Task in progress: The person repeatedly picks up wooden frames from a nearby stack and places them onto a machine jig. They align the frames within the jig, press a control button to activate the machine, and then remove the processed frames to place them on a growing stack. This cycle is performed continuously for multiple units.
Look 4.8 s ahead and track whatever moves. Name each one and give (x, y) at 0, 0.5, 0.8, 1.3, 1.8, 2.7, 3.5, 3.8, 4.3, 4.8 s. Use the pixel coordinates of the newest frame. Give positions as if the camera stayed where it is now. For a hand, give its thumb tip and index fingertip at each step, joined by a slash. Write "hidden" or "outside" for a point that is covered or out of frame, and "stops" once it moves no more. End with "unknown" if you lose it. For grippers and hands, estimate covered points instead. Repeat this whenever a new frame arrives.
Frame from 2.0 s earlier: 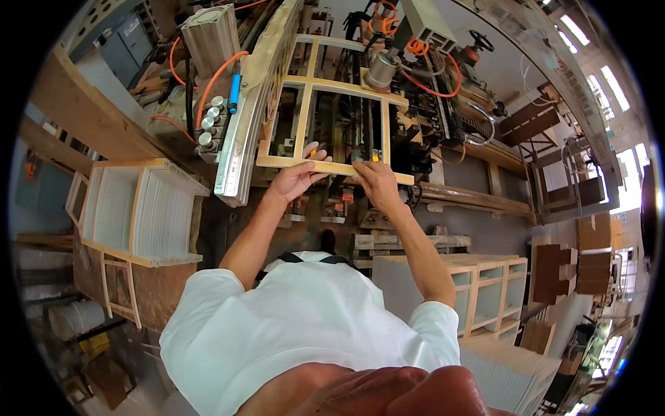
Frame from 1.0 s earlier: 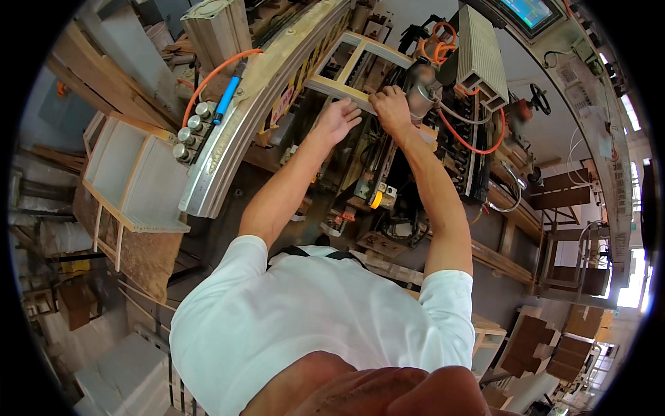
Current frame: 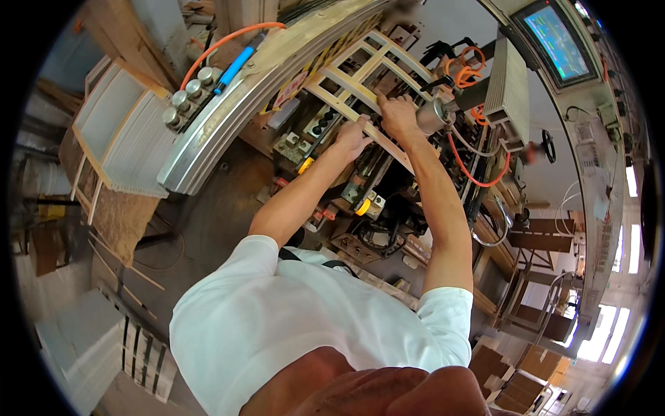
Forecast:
light wooden frame with two crossbars: (365, 110) (332, 166) (308, 202) (249, 246) (211, 251) (213, 225) (99, 179) (109, 127) (120, 124) (122, 118)
light wooden frame with two crossbars: (381, 80) (379, 79) (380, 76) (390, 85) (390, 84) (376, 76) (380, 80) (394, 141) stops
left hand: (363, 117)/(369, 117) (316, 198)/(323, 194) (277, 242)/(288, 235) (217, 267)/(224, 262) (202, 256)/(205, 256) (226, 259)/(224, 251) (69, 235)/(71, 216) (68, 152)/(77, 143) (111, 132)/(108, 126) (127, 137)/(123, 124)
right hand: (386, 117)/(385, 103) (382, 113)/(381, 103) (382, 113)/(381, 102) (379, 105)/(380, 98) (372, 103)/(372, 93) (381, 108)/(374, 84) (367, 101)/(371, 76) (296, 160)/(308, 137) (287, 250)/(299, 240) (278, 287)/(287, 282)

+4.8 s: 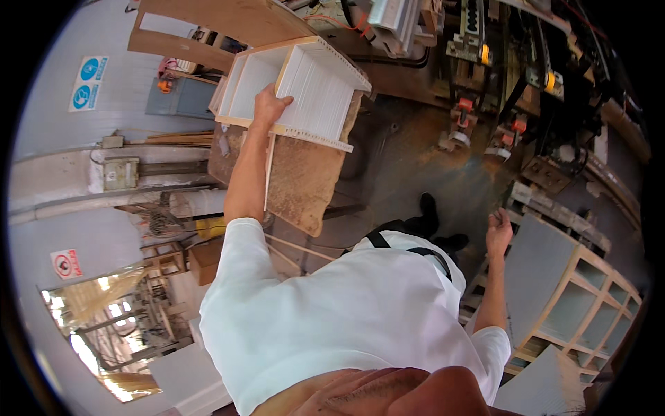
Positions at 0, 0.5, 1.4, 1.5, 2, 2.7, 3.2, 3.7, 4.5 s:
light wooden frame with two crossbars: (540, 10) (540, 10) (540, 10) (540, 10) (540, 10) (540, 10) (540, 10) (522, 5) outside
light wooden frame with two crossbars: hidden hidden hidden hidden (613, 193) (509, 30) (507, 16) outside outside
left hand: (291, 97)/(280, 90) (284, 81)/(269, 72) (533, 277)/(536, 270) (538, 288)/(539, 283) (575, 168)/(585, 169) (467, 44)/(477, 42) (470, 21)/(479, 25) outside/(492, 3) (486, 10)/(495, 14)
right hand: (492, 215)/(499, 208) (494, 267)/(501, 261) unknown

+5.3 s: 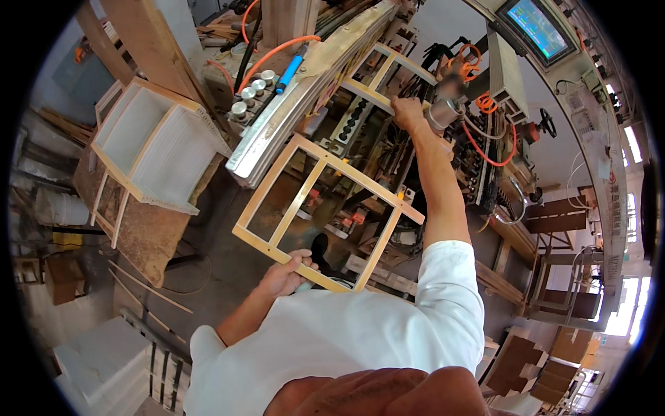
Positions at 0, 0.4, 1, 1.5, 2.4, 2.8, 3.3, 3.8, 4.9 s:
light wooden frame with two crossbars: (326, 215) (283, 263) (288, 236) (279, 259) (285, 256) (286, 246) (268, 247) (190, 250) (149, 139)
light wooden frame with two crossbars: (393, 83) (395, 85) (398, 89) (396, 87) (400, 89) (397, 87) (390, 82) (398, 84) (402, 99)
left hand: (295, 258)/(308, 254) (260, 259)/(267, 261) (269, 240)/(271, 240) (261, 254)/(263, 254) (268, 250)/(269, 251) (273, 245)/(275, 248) (280, 257)/(280, 253) (225, 285)/(221, 274) (111, 147)/(104, 153)
right hand: (400, 113)/(397, 105) (397, 112)/(395, 103) (397, 112)/(394, 103) (397, 120)/(396, 109) (386, 106)/(385, 93) (384, 103)/(383, 91) (397, 107)/(390, 89) (399, 109)/(396, 87) (308, 260)/(316, 251)

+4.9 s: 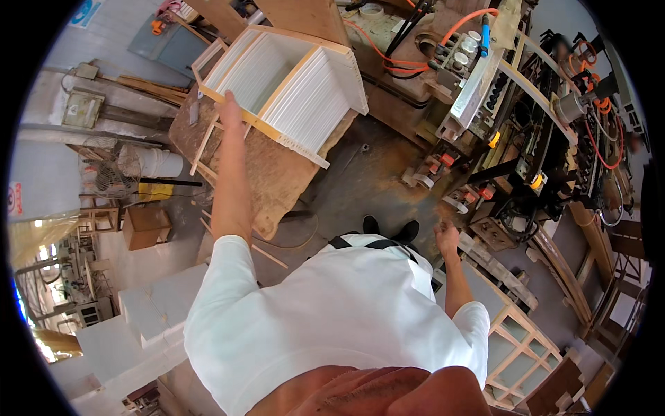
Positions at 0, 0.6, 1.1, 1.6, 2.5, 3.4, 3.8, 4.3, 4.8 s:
left hand: (231, 92)/(219, 99) (289, 85)/(276, 71) (243, 124)/(252, 121) (280, 140)/(287, 140) (328, 265)/(328, 263) (242, 189)/(239, 191) (243, 178)/(240, 171) (328, 271)/(328, 272) (337, 315)/(338, 312)
right hand: (436, 228)/(444, 220) (450, 245)/(452, 241) (466, 257)/(470, 253) (403, 317)/(403, 318) (392, 342)/(393, 340) (326, 321)/(328, 323) (318, 314)/(324, 317) (293, 345)/(291, 346) (289, 346)/(288, 344)

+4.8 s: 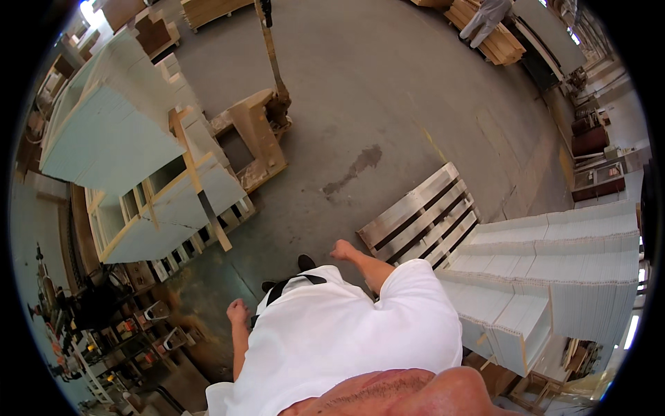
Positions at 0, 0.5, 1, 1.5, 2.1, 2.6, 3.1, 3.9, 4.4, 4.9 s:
light wooden frame with two crossbars: (90, 376) (90, 376) (90, 376) (90, 376) (90, 376) (90, 376) (90, 376) (95, 381) (99, 383) (106, 369)
light wooden frame with two crossbars: (78, 94) (78, 94) (77, 93) (44, 133) (86, 329) (97, 368) (99, 372) (93, 381) stops
left hand: (240, 298)/(242, 297) (233, 289)/(235, 291) (212, 311)/(214, 311) (197, 331)/(202, 332) (100, 352)/(98, 346) (115, 383)/(113, 378) (115, 384)/(113, 380) (101, 383)/(104, 379) (104, 384)/(101, 377) (112, 365)/(110, 361)
right hand: (331, 254)/(335, 253) (308, 234)/(314, 233) (74, 118)/(70, 102) (43, 146)/(47, 128) (85, 313)/(79, 315) (96, 353)/(93, 355) (96, 357)/(94, 360) (90, 370)/(91, 371) (94, 371)/(96, 379) (95, 369)/(96, 372)

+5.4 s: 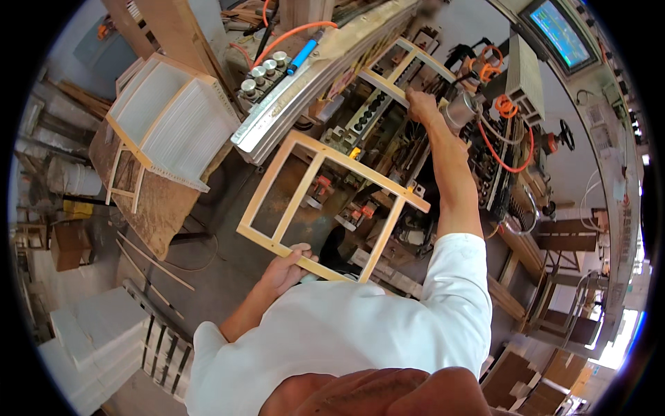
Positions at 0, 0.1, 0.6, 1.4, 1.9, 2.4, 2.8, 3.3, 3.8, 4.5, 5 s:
light wooden frame with two crossbars: (332, 208) (325, 219) (258, 251) (268, 232) (209, 223) (124, 203) (159, 111) stops
light wooden frame with two crossbars: (412, 79) (412, 80) (414, 81) (409, 78) (408, 76) (415, 79) (422, 95) stops
light wooden frame with two crossbars: hidden hidden hidden hidden hidden hidden hidden hidden outside outside (404, 320)
left hand: (296, 249)/(307, 246) (285, 256)/(295, 253) (251, 246)/(252, 246) (276, 250)/(274, 244) (229, 284)/(220, 270) (81, 249)/(82, 235) (107, 123)/(113, 123) (138, 112)/(127, 104) (323, 293)/(328, 289) (369, 392)/(378, 381) (372, 276)/(387, 277)
right hand: (414, 104)/(412, 98) (414, 106)/(411, 98) (412, 104)/(409, 93) (415, 103)/(408, 86) (416, 102)/(411, 86) (416, 107)/(421, 85) (366, 127)/(375, 102) (353, 236)/(369, 223) (424, 409)/outside outside (379, 326)/(393, 318)

